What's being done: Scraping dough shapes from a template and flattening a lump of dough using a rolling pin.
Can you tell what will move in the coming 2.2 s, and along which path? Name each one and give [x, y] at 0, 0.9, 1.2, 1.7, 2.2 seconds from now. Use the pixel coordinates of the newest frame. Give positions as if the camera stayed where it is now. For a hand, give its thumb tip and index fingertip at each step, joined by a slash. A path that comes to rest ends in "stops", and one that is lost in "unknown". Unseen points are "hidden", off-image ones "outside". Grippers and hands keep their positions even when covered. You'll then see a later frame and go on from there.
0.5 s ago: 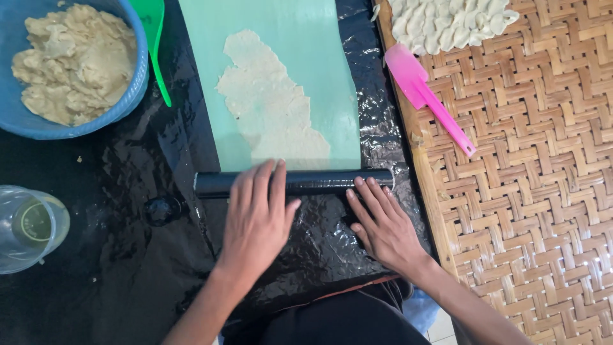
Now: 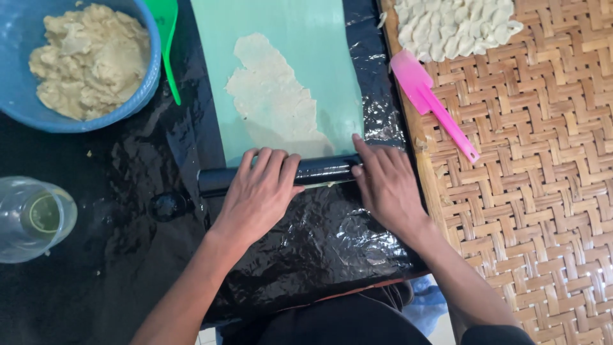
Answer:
black rolling pin: [290, 173] [300, 189] [303, 205] [306, 232] [307, 233]
left hand: [300, 190]/[294, 158] [307, 227]/[293, 181] [308, 249]/[295, 213] [299, 247]/[292, 223] [298, 250]/[293, 223]
right hand: [356, 168]/[358, 134] [353, 204]/[360, 169] [361, 229]/[361, 198] [349, 201]/[355, 188] [334, 193]/[341, 190]

